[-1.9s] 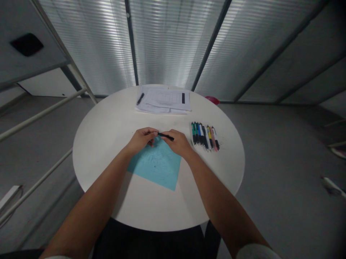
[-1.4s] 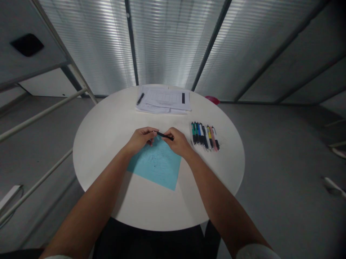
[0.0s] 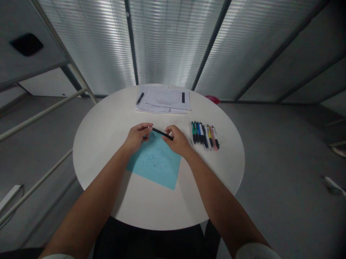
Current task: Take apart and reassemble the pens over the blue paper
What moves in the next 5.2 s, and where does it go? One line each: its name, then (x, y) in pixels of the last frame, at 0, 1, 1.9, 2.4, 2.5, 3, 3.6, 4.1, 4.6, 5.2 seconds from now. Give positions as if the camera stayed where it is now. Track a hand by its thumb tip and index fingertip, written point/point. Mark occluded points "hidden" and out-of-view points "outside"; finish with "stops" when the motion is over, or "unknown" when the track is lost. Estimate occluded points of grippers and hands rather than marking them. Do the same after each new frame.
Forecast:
black retractable pen: (164, 134) (160, 131) (160, 131) (163, 127) (165, 126) (167, 128) (182, 133) (182, 137) (179, 131) (178, 134)
blue sheet of paper: (155, 160) (155, 160) (155, 160) (155, 160) (153, 156) (154, 154) (152, 151) stops
left hand: (153, 130)/(152, 126) (149, 126)/(147, 123) (148, 125)/(146, 122) (149, 125)/(148, 124) (151, 127)/(150, 127) (157, 138)/(157, 137) (154, 137)/(155, 137) (153, 137)/(155, 138) stops
right hand: (163, 136)/(164, 132) (165, 134)/(164, 136) (164, 135)/(165, 133) (169, 127)/(171, 125) (175, 123)/(174, 123) (177, 121)/(172, 122) (192, 117)/(186, 127) (185, 117)/(182, 126) (170, 133)/(170, 131) (171, 135)/(170, 140)

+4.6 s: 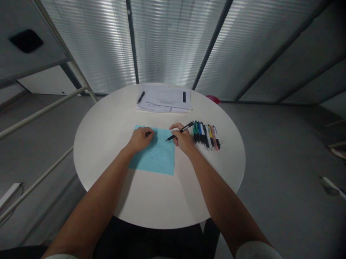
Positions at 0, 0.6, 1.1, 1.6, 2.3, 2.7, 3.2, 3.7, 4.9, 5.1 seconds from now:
black retractable pen: (180, 131) (179, 133) (179, 135) (179, 135) (180, 135) (178, 136) (182, 133) (178, 133) (189, 130) (190, 130)
right hand: (171, 132)/(171, 131) (172, 135)/(171, 140) (172, 136)/(171, 141) (173, 136)/(173, 141) (172, 137)/(172, 142) (170, 140)/(168, 145) (173, 134)/(171, 138) (175, 127)/(177, 115) (191, 132)/(188, 126) (193, 132)/(189, 128)

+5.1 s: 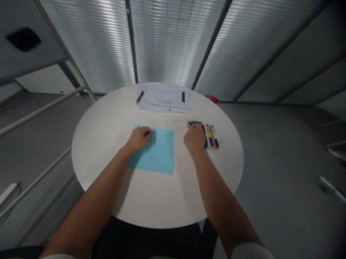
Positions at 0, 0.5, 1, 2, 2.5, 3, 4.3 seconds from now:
left hand: (151, 134)/(154, 135) (151, 134)/(153, 133) (155, 138)/(151, 127) stops
right hand: (191, 131)/(188, 128) (165, 135)/(162, 129) (162, 139)/(163, 129) unknown

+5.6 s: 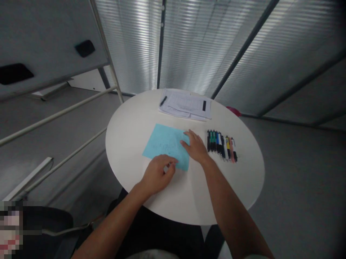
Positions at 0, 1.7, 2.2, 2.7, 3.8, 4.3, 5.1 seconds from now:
bunch of assorted pens: (222, 145) (222, 145) (222, 145) (222, 145) (221, 142) (217, 139) (210, 137)
right hand: (182, 141)/(184, 133) (156, 220)/(152, 219) (154, 217)/(150, 218) (142, 246)/(138, 247) (211, 141)/(231, 141) (206, 142)/(223, 139) (211, 143)/(217, 137)

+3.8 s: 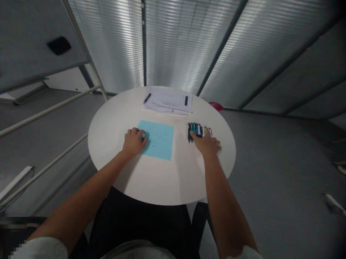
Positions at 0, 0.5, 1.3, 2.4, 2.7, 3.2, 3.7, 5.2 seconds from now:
blue sheet of paper: (155, 140) (155, 140) (155, 140) (155, 140) (155, 140) (155, 140) (155, 140) (144, 130)
bunch of assorted pens: (201, 132) (198, 131) (193, 129) (147, 121) (136, 118) (107, 116) (110, 115) (109, 118)
left hand: (145, 138)/(145, 132) (146, 139)/(146, 134) (146, 139)/(146, 134) (157, 120)/(155, 122) (144, 117)/(143, 117) (114, 120)/(109, 122) (118, 117)/(108, 113) (98, 118)/(100, 115)
right hand: (192, 132)/(210, 131) (188, 134)/(203, 130) (193, 135)/(198, 129) (152, 134)/(155, 119) (161, 132)/(162, 125) (158, 139)/(158, 136) (159, 139)/(157, 137) (152, 138)/(151, 131)

